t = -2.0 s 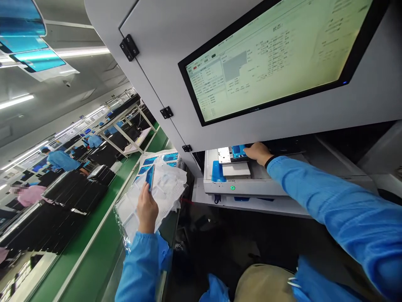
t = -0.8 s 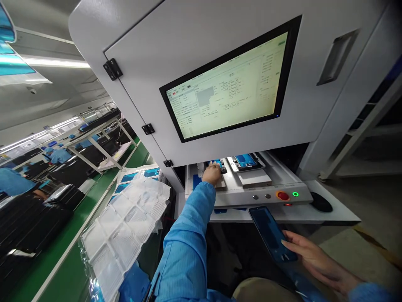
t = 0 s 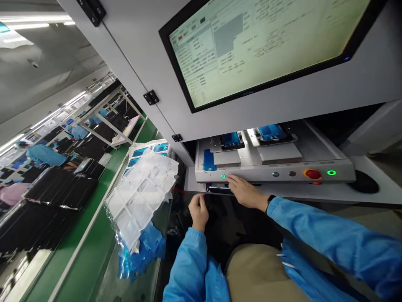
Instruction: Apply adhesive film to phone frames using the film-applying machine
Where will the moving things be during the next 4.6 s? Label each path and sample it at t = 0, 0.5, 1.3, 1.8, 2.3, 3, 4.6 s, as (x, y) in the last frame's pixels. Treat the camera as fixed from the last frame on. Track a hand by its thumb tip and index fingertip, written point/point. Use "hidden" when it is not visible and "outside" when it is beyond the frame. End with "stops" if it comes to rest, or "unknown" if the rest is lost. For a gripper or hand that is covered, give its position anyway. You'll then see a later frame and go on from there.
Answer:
phone frame: (220, 190) (218, 201) (216, 217) (224, 222) (222, 222) (222, 225) (185, 282)
blue protective film: (238, 203) (218, 201) (216, 216) (223, 220) (221, 218) (212, 215) (156, 251)
left hand: (201, 195)/(205, 195) (216, 218)/(214, 213) (221, 220)/(216, 212) (227, 224)/(222, 216) (225, 223)/(221, 213) (225, 233)/(219, 220) outside/(180, 284)
right hand: (235, 189)/(227, 188) (225, 198)/(223, 200) (238, 246)/(243, 249) (245, 254)/(245, 253) (239, 240)/(241, 244) (216, 208)/(215, 210) (169, 247)/(172, 253)

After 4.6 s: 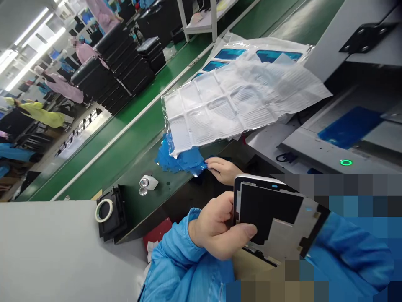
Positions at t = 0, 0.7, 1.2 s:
phone frame: (276, 220) (278, 226) (207, 167)
left hand: (259, 235)/(255, 212) (265, 240)/(262, 221) (199, 169)/(198, 160)
right hand: (208, 166)/(206, 171) (200, 163)/(197, 159) (218, 177)/(215, 177)

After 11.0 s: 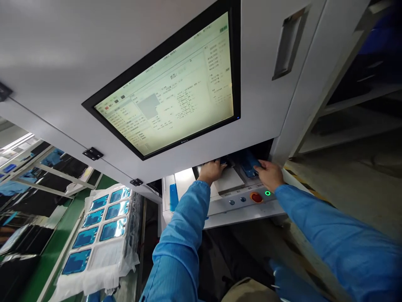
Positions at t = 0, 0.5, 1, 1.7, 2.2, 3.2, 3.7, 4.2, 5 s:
phone frame: (250, 164) hidden hidden (175, 286) (185, 291) outside outside outside outside
blue protective film: (250, 164) hidden hidden (173, 289) (179, 295) (188, 289) (181, 253) (187, 217) hidden
left hand: (225, 165)/(220, 158) (231, 189)/(225, 179) (215, 269)/(212, 253) (173, 289)/(170, 274) (181, 299)/(176, 282) outside/(184, 286) outside/(187, 293) outside outside

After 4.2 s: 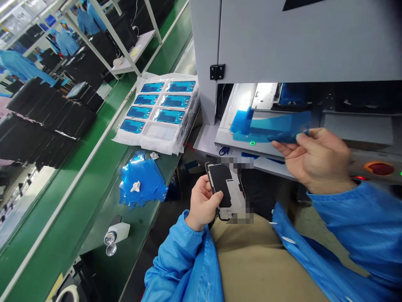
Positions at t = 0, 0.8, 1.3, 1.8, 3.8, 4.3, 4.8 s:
phone frame: (295, 94) (295, 94) (295, 94) (295, 94) (264, 148) (262, 147) (279, 147)
phone frame: (226, 190) (179, 209) (74, 207) outside outside hidden hidden
phone frame: (168, 117) (168, 117) (168, 117) (168, 117) (237, 111) (272, 92) (280, 93)
blue protective film: hidden hidden hidden (288, 100) (253, 145) (253, 148) (252, 151)
left hand: (224, 192)/(217, 180) (178, 208)/(171, 195) (97, 178)/(98, 179) (122, 145)/(118, 140) (240, 131)/(241, 117) (282, 110)/(285, 100) (289, 101)/(294, 93)

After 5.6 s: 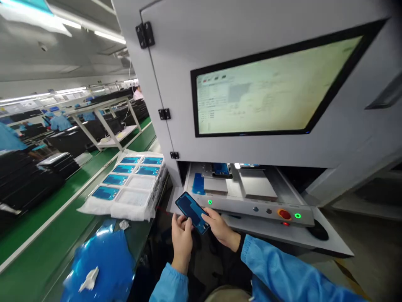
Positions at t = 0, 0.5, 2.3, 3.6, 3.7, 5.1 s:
phone frame: (192, 212) (182, 233) (175, 261) outside outside outside
blue protective film: (192, 212) (182, 233) (187, 211) (117, 298) hidden hidden
left hand: (187, 218)/(178, 211) (188, 230)/(182, 225) (182, 263)/(176, 247) outside/(151, 278) outside/(154, 264) (49, 255)/(50, 257)
right hand: (201, 213)/(200, 217) (204, 258)/(200, 260) (201, 202)/(208, 205) (132, 265)/(134, 270) (152, 242)/(149, 252) (198, 257)/(201, 251)

